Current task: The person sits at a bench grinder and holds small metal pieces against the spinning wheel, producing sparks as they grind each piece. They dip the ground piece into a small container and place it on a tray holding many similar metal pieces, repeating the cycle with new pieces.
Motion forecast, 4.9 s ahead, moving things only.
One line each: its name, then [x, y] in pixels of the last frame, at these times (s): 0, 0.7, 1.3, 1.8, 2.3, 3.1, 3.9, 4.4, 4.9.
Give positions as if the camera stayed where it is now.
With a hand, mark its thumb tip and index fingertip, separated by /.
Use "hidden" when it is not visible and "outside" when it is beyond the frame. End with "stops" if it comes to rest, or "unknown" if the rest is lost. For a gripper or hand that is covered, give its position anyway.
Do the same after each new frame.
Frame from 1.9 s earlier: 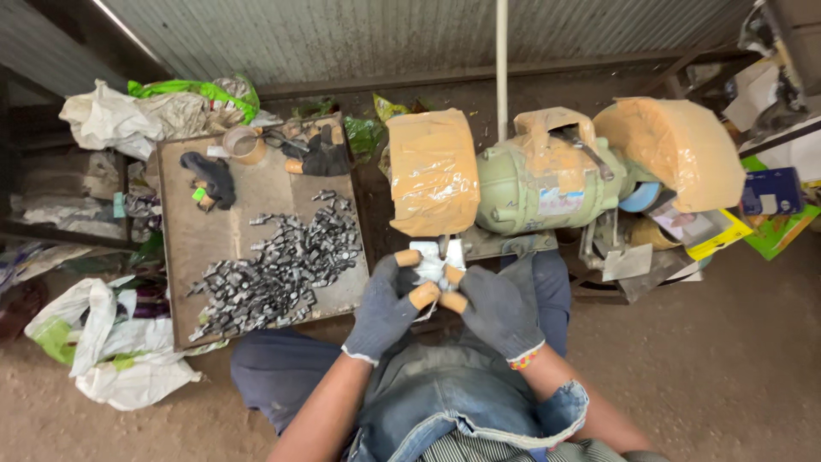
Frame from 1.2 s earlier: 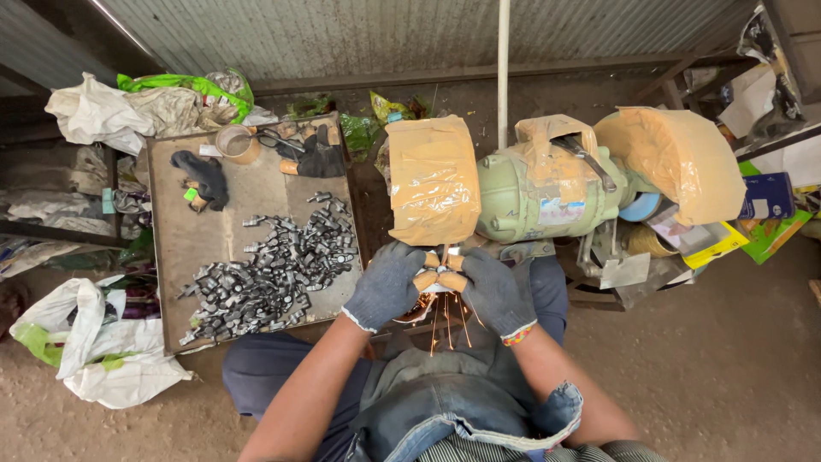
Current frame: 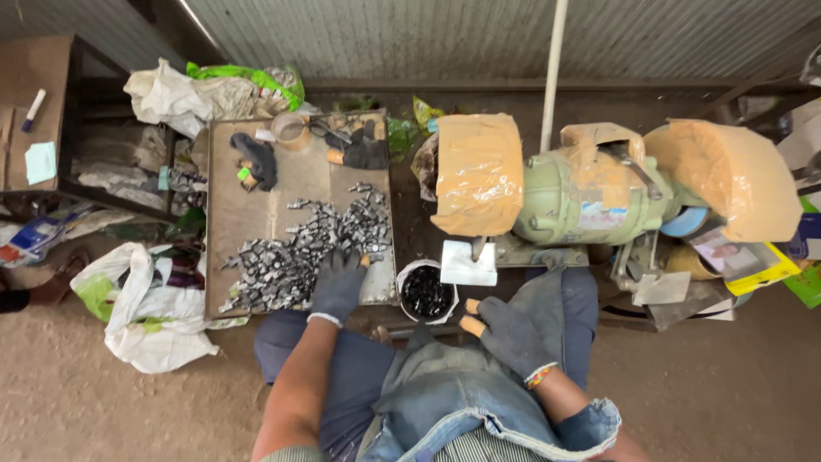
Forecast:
small metal piece: hidden [465, 291] [476, 261] [465, 262] hidden hidden hidden hidden hidden
left hand: [359, 269]/[371, 244] [462, 307]/[457, 259] [463, 269]/[459, 256] [448, 269]/[449, 256] [426, 304]/[426, 289] [466, 270]/[459, 247] [447, 270]/[453, 256] [426, 301]/[419, 284] [370, 282]/[371, 261]
right hand: [466, 324]/[472, 307] [472, 305]/[475, 284] [476, 274]/[480, 255] [464, 273]/[476, 258] [467, 320]/[474, 305] [481, 282]/[489, 266] [467, 273]/[477, 257] [473, 317]/[483, 305] [466, 330]/[477, 314]

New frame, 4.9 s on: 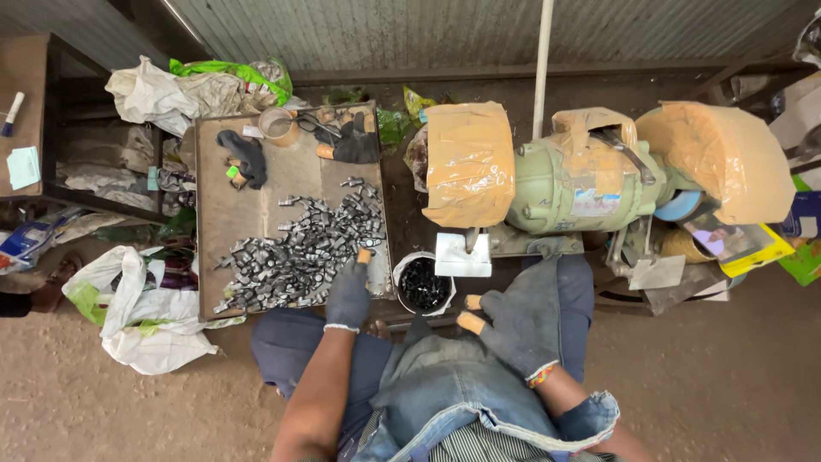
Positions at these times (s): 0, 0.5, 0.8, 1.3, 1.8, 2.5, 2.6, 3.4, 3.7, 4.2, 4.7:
small metal piece: hidden hidden hidden [449, 282] [471, 251] [460, 252] [452, 252] hidden hidden hidden hidden
small metal piece: hidden hidden hidden hidden hidden hidden hidden [436, 303] [474, 259] [466, 252] [462, 265]
left hand: [364, 276]/[365, 256] [354, 276]/[329, 262] [357, 277]/[347, 252] [435, 280]/[429, 256] [462, 259]/[457, 242] [443, 261]/[446, 247] [446, 264]/[438, 249] [429, 304]/[432, 283] [460, 266]/[448, 239] [452, 261]/[449, 249] [451, 283]/[444, 267]
right hand: [463, 321]/[473, 306] [468, 312]/[473, 296] [456, 326]/[462, 308] [463, 297]/[466, 270] [470, 265]/[476, 247] [460, 262]/[470, 247] [458, 261]/[474, 246] [455, 330]/[453, 295] [483, 271]/[488, 256] [464, 265]/[470, 248] [461, 277]/[472, 263]

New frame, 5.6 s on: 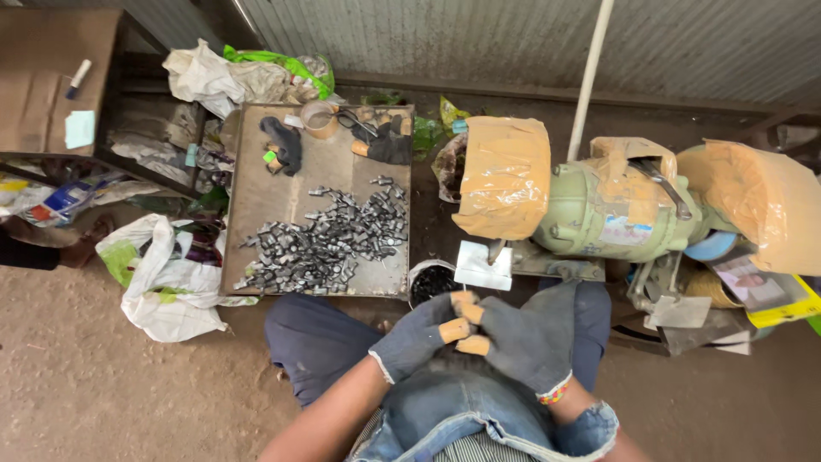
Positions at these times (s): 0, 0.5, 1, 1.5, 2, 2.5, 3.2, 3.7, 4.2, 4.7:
small metal piece: [470, 326] [495, 267] [486, 264] [482, 307] hidden hidden hidden hidden hidden hidden
small metal piece: hidden hidden hidden hidden hidden hidden [492, 265] [486, 264] [482, 300] hidden
left hand: [463, 323]/[472, 296] [484, 268]/[481, 249] [470, 268]/[467, 257] [463, 316]/[465, 297] [397, 262]/[395, 244] [410, 273]/[398, 251] [482, 270]/[481, 254] [468, 269]/[468, 258] [468, 308]/[467, 291] [388, 257]/[388, 241]
right hand: [464, 343]/[465, 302] [494, 278]/[501, 264] [483, 274]/[493, 261] [484, 314]/[495, 294] [481, 330]/[493, 320] [465, 337]/[471, 310] [489, 277]/[499, 261] [483, 277]/[491, 262] [482, 309]/[500, 287] [482, 328]/[494, 301]

